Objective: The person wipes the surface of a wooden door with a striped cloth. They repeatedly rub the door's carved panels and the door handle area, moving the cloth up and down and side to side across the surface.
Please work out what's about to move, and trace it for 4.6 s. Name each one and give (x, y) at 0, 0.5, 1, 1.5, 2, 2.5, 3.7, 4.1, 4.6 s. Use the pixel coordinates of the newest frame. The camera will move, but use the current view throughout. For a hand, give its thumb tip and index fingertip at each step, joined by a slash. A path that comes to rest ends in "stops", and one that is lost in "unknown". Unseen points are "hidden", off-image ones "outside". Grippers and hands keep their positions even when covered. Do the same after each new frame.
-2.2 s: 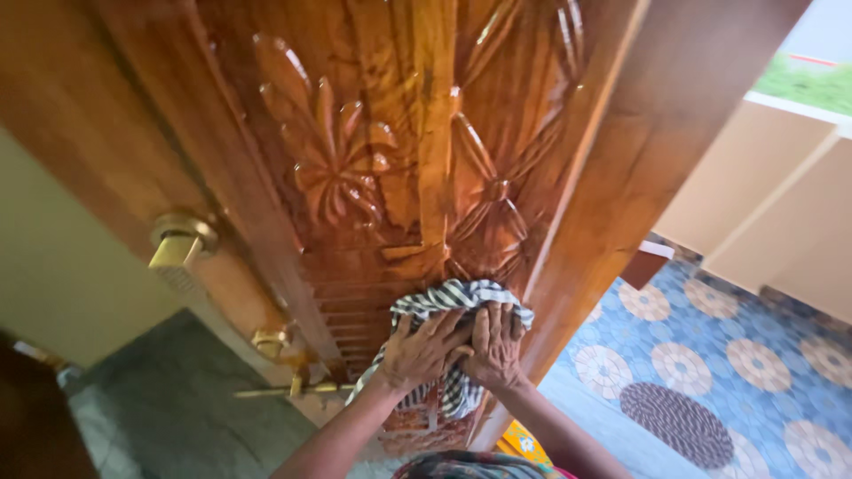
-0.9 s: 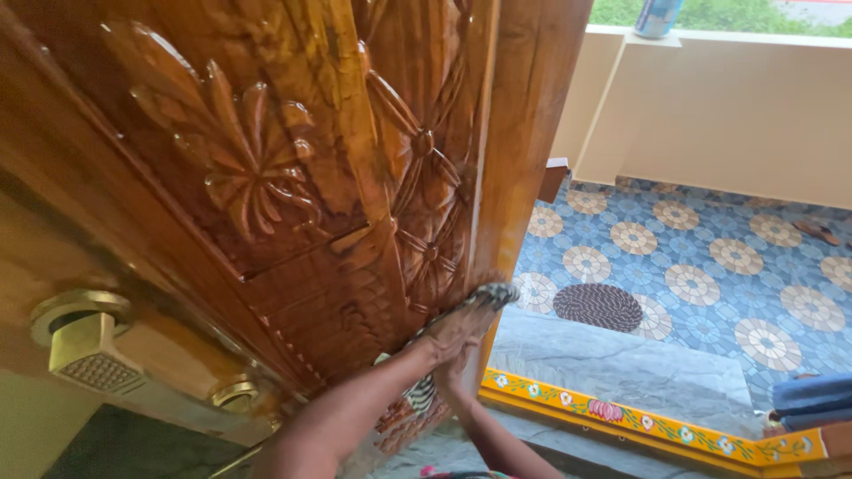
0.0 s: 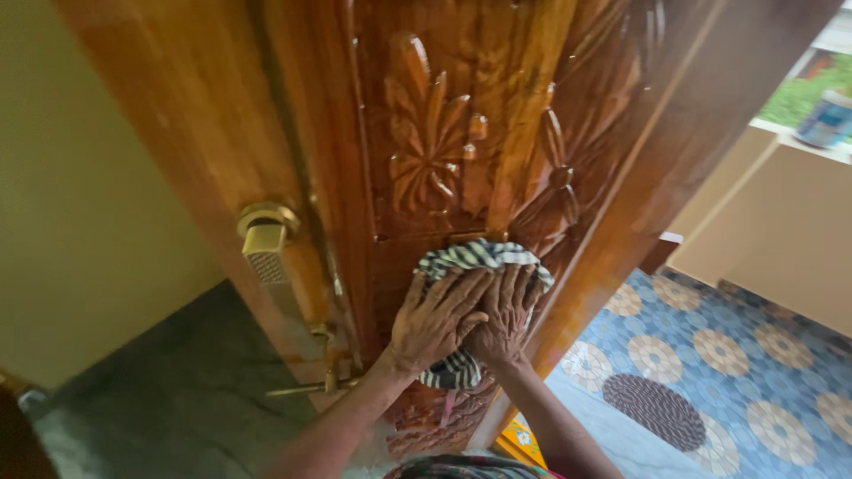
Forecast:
black and white striped cloth: (473, 299) (449, 342) (448, 343) (420, 334) (457, 314) (461, 302) (573, 268) (566, 329) (567, 304)
left hand: (486, 319)/(486, 275) (444, 348)/(437, 318) (406, 331)/(398, 305) (365, 340)/(369, 313) (454, 328)/(466, 300) (447, 313)/(455, 283) (571, 275)/(597, 244) (571, 320)/(584, 302) (543, 304)/(573, 283)
right hand: (471, 302)/(495, 266) (456, 350)/(461, 312) (474, 349)/(443, 319) (408, 336)/(397, 305) (457, 327)/(477, 273) (452, 310)/(463, 274) (597, 253)/(639, 220) (572, 307)/(597, 287) (565, 293)/(590, 263)

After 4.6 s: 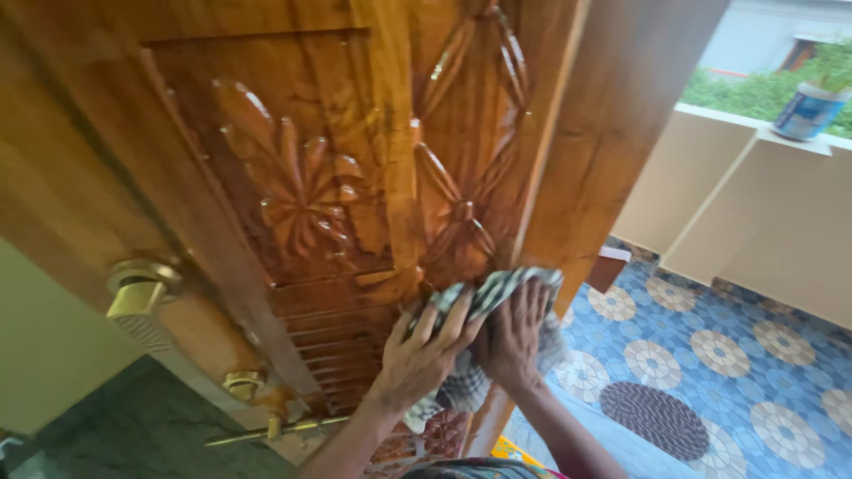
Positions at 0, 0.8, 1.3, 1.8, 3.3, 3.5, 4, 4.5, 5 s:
black and white striped cloth: (479, 333) (328, 393) (285, 370) (259, 364) (349, 308) (322, 317) (359, 290) (359, 254) (434, 360)
left hand: (454, 334)/(481, 311) (274, 375)/(278, 342) (260, 382)/(221, 348) (282, 357)/(213, 329) (358, 314)/(329, 275) (317, 319)/(260, 290) (350, 291)/(354, 246) (349, 252)/(329, 211) (420, 342)/(431, 325)
right hand: (481, 319)/(502, 287) (326, 367)/(298, 340) (274, 358)/(243, 322) (232, 335)/(198, 294) (351, 302)/(347, 255) (309, 317)/(275, 279) (362, 268)/(411, 217) (368, 240)/(361, 186) (442, 332)/(445, 321)

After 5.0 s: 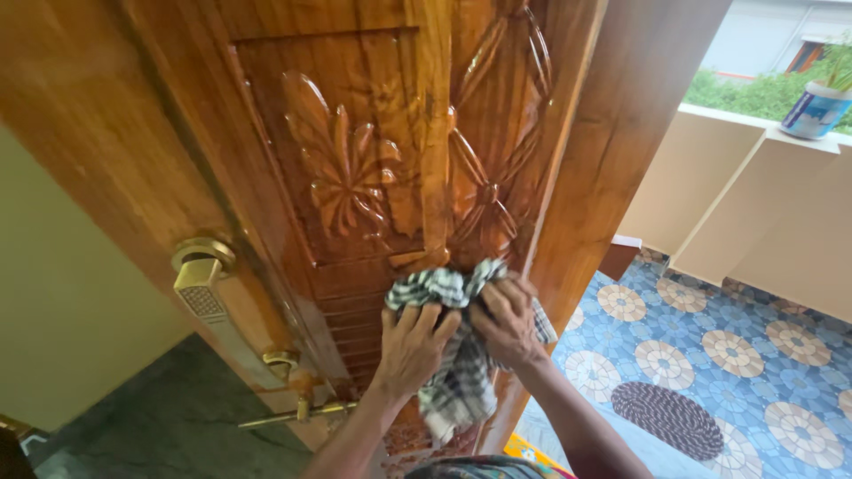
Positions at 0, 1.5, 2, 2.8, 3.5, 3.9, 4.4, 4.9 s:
black and white striped cloth: (462, 339) (485, 331) (408, 383) (328, 399) (407, 420) (379, 434) (413, 428) (266, 442)
left hand: (448, 323)/(459, 306) (477, 354)/(481, 331) (408, 393)/(397, 370) (342, 418)/(307, 401) (421, 443)/(402, 423) (375, 433)/(361, 417) (400, 442)/(391, 407) (248, 433)/(230, 408)
right hand: (469, 313)/(472, 302) (493, 333)/(495, 316) (432, 388)/(415, 374) (355, 413)/(318, 398) (444, 434)/(416, 417) (413, 443)/(380, 429) (429, 433)/(407, 416) (300, 435)/(265, 414)

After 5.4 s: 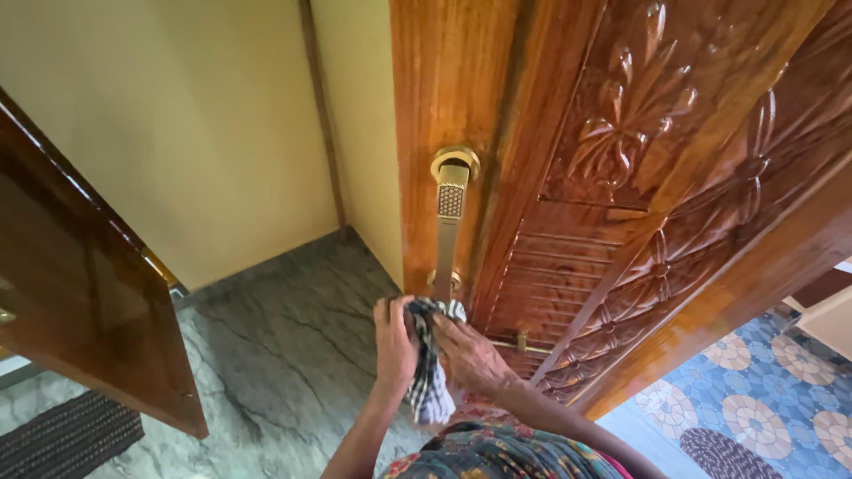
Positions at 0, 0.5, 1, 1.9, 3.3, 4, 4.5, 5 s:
black and white striped cloth: (430, 353) (441, 325) (431, 282) (419, 316) (437, 234) (547, 270) (577, 277) (668, 275)
left hand: (408, 320)/(409, 297) (402, 301)/(396, 282) (399, 256)/(383, 234) (389, 286)/(376, 250) (474, 274)/(477, 239) (541, 271)/(536, 237) (558, 285)/(585, 260) (655, 283)/(661, 253)
right hand: (445, 351)/(435, 329) (446, 322)/(435, 300) (450, 267)/(439, 247) (446, 305)/(435, 289) (488, 267)/(486, 242) (565, 266)/(572, 230) (577, 284)/(588, 250) (661, 269)/(702, 239)

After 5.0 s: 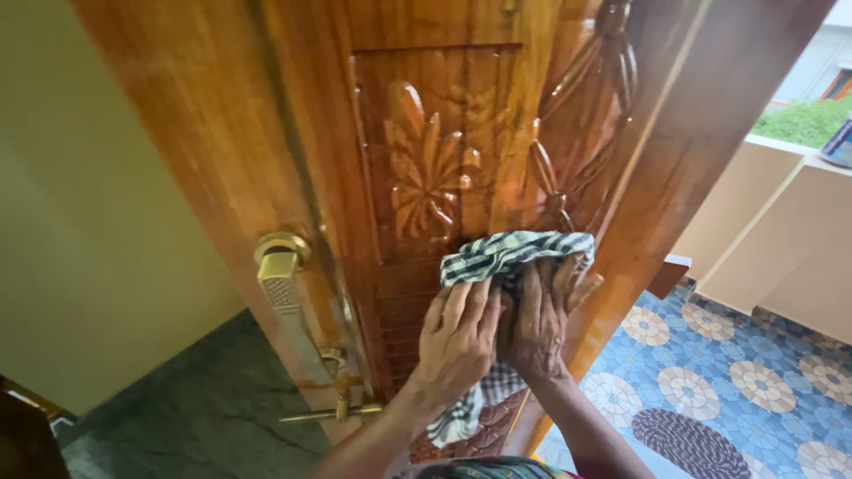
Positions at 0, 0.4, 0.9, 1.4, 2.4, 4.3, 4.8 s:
black and white striped cloth: (506, 306) (535, 319) (582, 333) (616, 320) (530, 300) (343, 136) (529, 120)
left hand: (494, 319)/(491, 289) (526, 341)/(535, 309) (577, 354)/(584, 327) (616, 340)/(624, 309) (518, 300)/(506, 264) (231, 20)/outside outside
right hand: (504, 299)/(528, 265) (521, 320)/(541, 285) (566, 333)/(603, 300) (596, 325)/(643, 293) (516, 297)/(526, 251) outside outside

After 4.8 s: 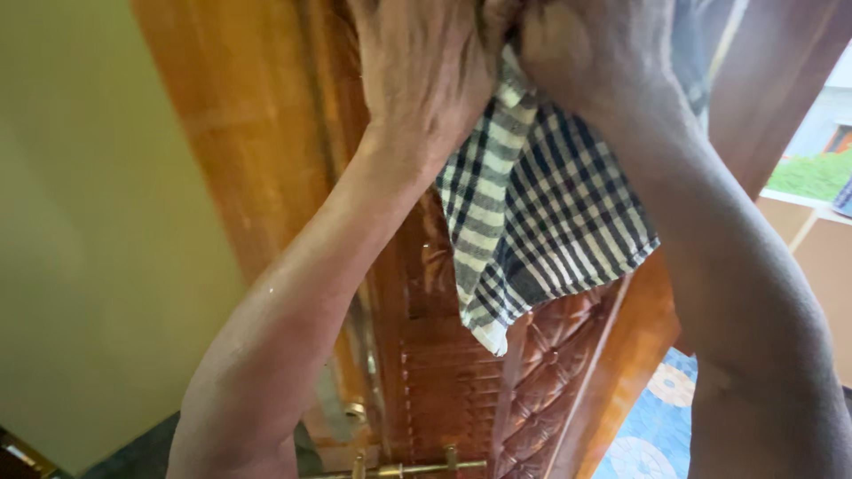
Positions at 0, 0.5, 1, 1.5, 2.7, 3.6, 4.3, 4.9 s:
black and white striped cloth: (546, 173) (695, 215) (608, 300) (510, 382) (537, 269) (542, 179) (338, 211) (350, 258)
left hand: outside (758, 72)/outside (612, 314)/(603, 261) (499, 391)/(486, 359) (480, 312)/(479, 285) (483, 340)/(467, 289) (475, 347)/(469, 299) (473, 346)/(471, 300)
right hand: (554, 3)/(541, 17) (748, 58)/(749, 53) (582, 305)/(616, 248) (496, 392)/(496, 358) (531, 231)/(543, 181) (496, 76)/(516, 24) (282, 182)/(216, 135) (269, 172)/(176, 151)

